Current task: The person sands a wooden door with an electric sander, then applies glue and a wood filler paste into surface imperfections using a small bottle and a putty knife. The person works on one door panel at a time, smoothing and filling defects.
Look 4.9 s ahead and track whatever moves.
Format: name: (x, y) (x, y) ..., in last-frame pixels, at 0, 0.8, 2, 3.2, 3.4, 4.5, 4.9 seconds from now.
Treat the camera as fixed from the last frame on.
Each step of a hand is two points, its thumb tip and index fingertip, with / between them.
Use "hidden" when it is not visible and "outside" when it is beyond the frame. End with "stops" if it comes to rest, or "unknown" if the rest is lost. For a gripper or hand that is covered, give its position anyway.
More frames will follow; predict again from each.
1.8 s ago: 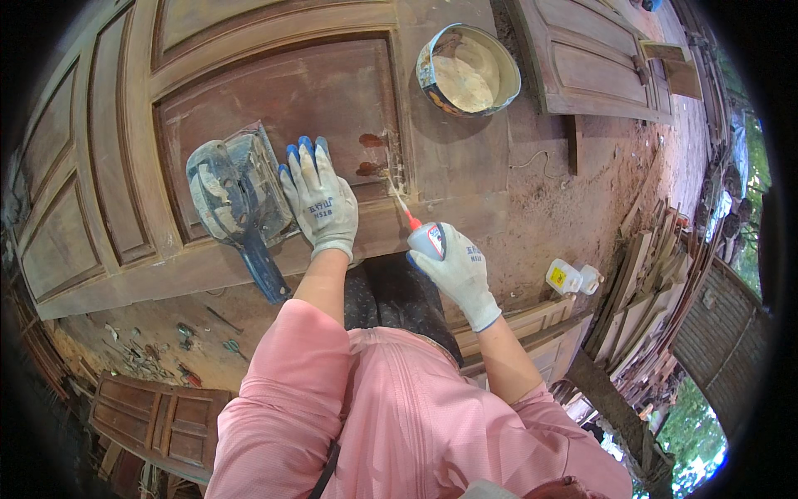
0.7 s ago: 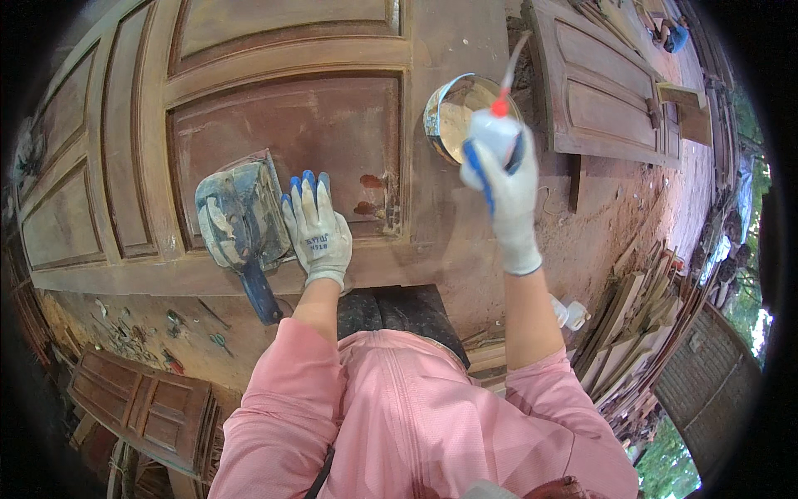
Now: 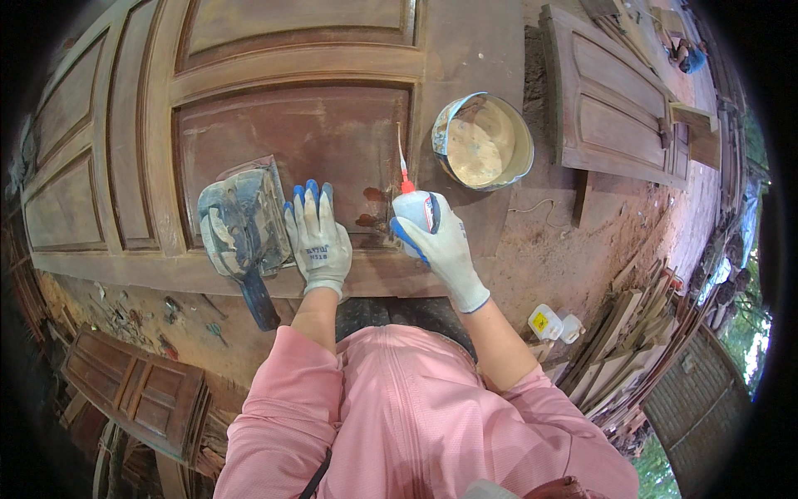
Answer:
white glue bottle with red nozzle: (414, 215) (413, 230) (409, 240) (390, 206) (390, 192) (402, 189) (409, 189)
right hand: (396, 222)/(412, 201) (397, 237)/(413, 218) (395, 246)/(409, 228) (375, 211)/(391, 195) (372, 196)/(392, 183) (389, 191)/(404, 183) (397, 194)/(397, 181)

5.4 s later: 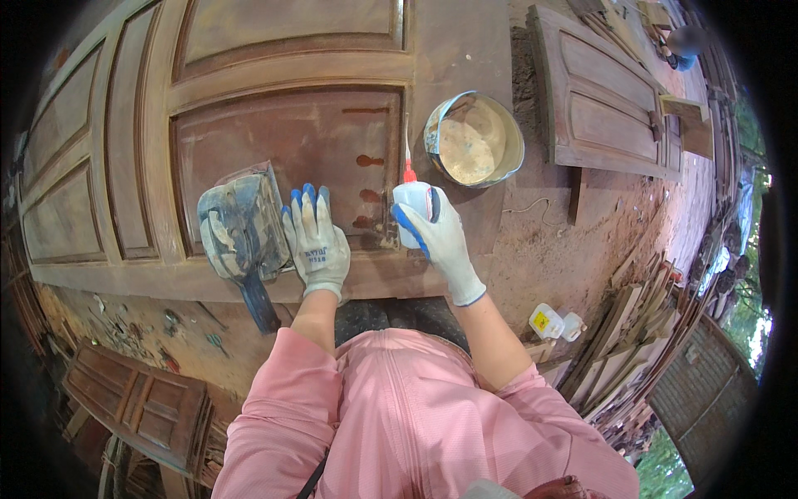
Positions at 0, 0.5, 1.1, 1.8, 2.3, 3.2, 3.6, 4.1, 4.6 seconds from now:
white glue bottle with red nozzle: (413, 207) (510, 109) (467, 14) stops
right hand: (399, 208)/(409, 195) (491, 112)/(513, 93) (463, 29)/(491, 15) (356, 268)/(356, 238) (258, 262)/(307, 197) (291, 74)/(321, 42) outside (192, 54)/(203, 36) (247, 278)/(296, 226)

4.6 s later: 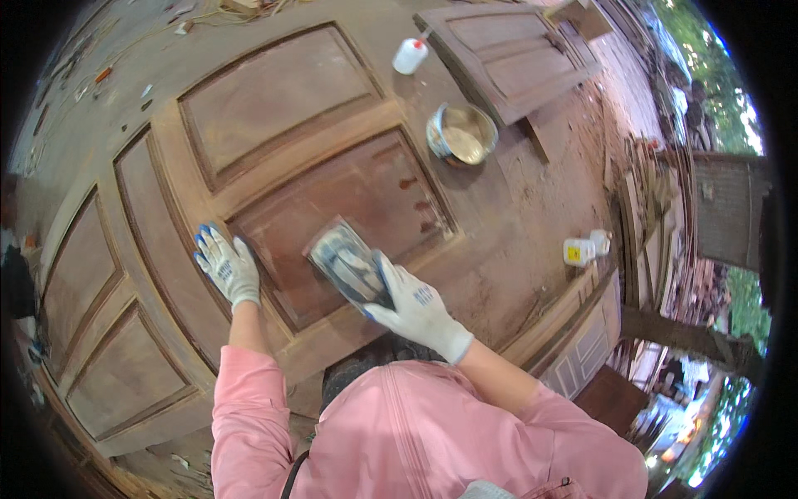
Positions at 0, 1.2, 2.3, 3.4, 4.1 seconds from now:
blue electric sander: (349, 266) (423, 283) (334, 302) (326, 220) (357, 159)
left hand: (234, 239)/(207, 225) (449, 294)/(445, 275) (316, 311)/(304, 294) (364, 268)/(337, 243) (406, 420)/(404, 418)
right hand: (367, 311)/(383, 253) (444, 303)/(442, 281) (486, 274)/(480, 240) (400, 242)/(375, 204) (326, 188)/(297, 145)

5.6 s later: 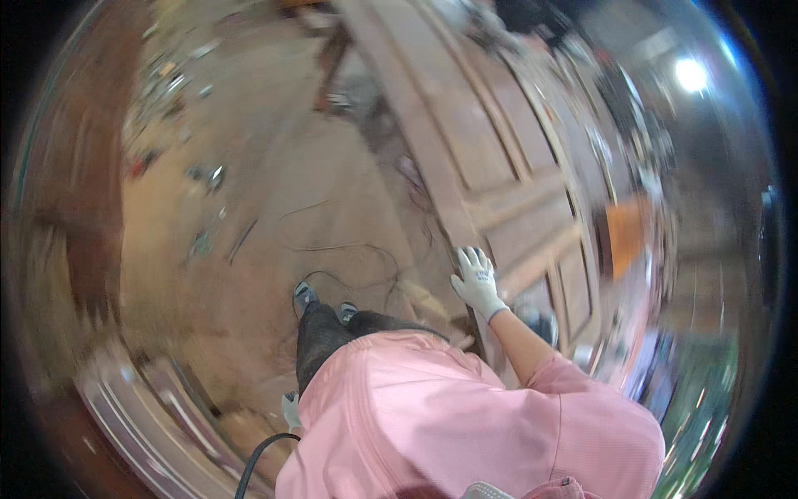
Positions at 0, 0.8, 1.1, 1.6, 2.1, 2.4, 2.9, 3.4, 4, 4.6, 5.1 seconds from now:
left hand: (301, 390)/(291, 387) (382, 262)/(380, 257) (450, 343)/(452, 343) (336, 220)/(335, 213) (306, 344)/(296, 328) (322, 384)/(312, 367) (322, 368)/(315, 358) (299, 316)/(297, 329) (210, 201)/(208, 212) (195, 57)/(192, 62) outside
right hand: (453, 279)/(459, 249) (342, 416)/(343, 417) (342, 396)/(340, 399) (363, 386)/(368, 388) (458, 305)/(477, 278) (474, 299)/(495, 275) (478, 311)/(502, 284) (418, 233)/(434, 198) (418, 238)/(424, 241) (378, 24)/(405, 24) (380, 25)/(401, 28)

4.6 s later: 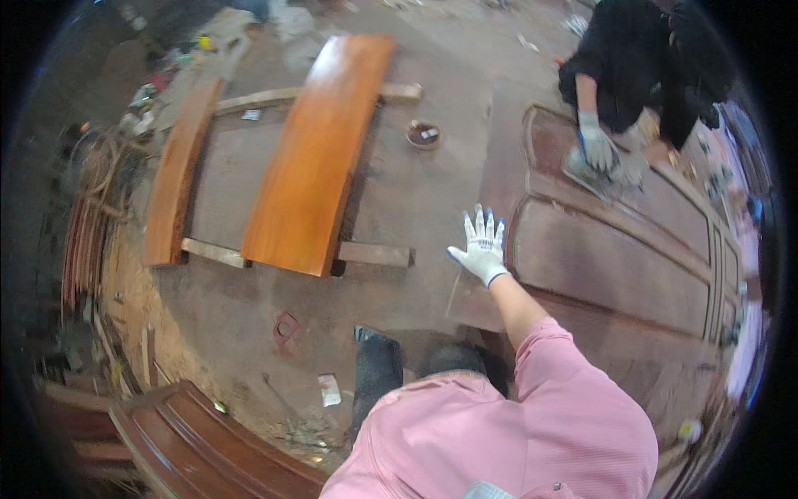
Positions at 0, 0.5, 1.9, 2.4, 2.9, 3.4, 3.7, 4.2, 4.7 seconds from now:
bowl of dark brown wood filler: (423, 133) (423, 133) (386, 119) (295, 138) (328, 185) (389, 222) (389, 215) (388, 208) (385, 207)
narrow metal putty knife: (429, 132) (429, 132) (390, 115) (293, 115) (338, 158) (413, 198) (400, 204) (376, 216) (383, 211)
left hand: (352, 448)/(353, 449) (258, 311)/(262, 308) (354, 167)/(347, 173) (282, 205)/(289, 197) (310, 244)/(319, 226) (360, 299)/(369, 284) (360, 295)/(368, 279) (362, 291)/(372, 275) (358, 288)/(368, 273)
right hand: (452, 248)/(465, 210) (450, 243)/(467, 217) (407, 154)/(408, 155) (334, 144)/(320, 131) (374, 197)/(375, 186) (437, 223)/(437, 214) (414, 228)/(411, 216) (409, 263)/(412, 240) (423, 266)/(420, 251)

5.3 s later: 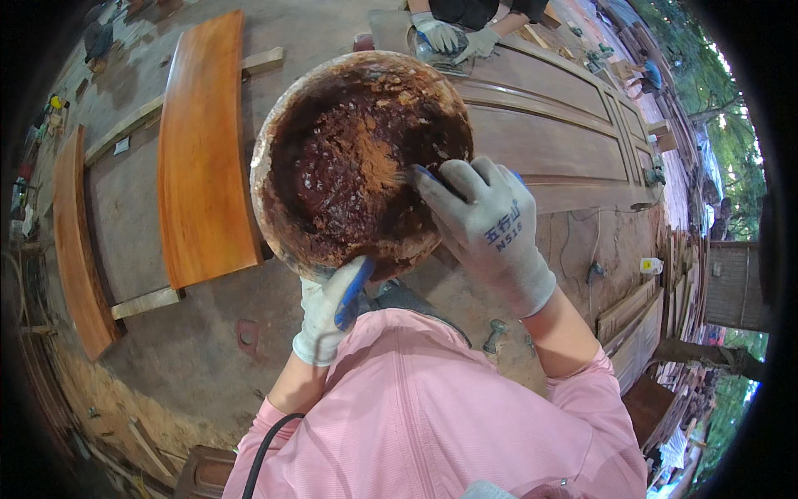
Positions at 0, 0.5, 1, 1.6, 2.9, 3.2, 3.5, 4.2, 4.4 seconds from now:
bowl of dark brown wood filler: (362, 167) (360, 166) (354, 162) (354, 163) (355, 175) (329, 195) (299, 247) (325, 282) (327, 281)
narrow metal putty knife: (405, 176) (455, 200) (484, 186) (417, 164) (385, 168) (449, 169) (450, 196) (427, 195) (422, 203)
left hand: (356, 283)/(362, 259) (353, 285)/(356, 259) (354, 280)/(352, 258) (379, 281)/(386, 258) (361, 280)/(364, 256) (339, 291)/(325, 260) (321, 315)/(317, 301) (345, 343)/(341, 333) (345, 341)/(343, 331)
right hand: (439, 197)/(428, 177) (485, 226)/(488, 212) (527, 207)/(516, 188) (444, 160)/(446, 157) (412, 165)/(405, 171) (478, 173)/(466, 178) (463, 199)/(459, 196) (433, 206)/(429, 193) (429, 215)/(423, 204)

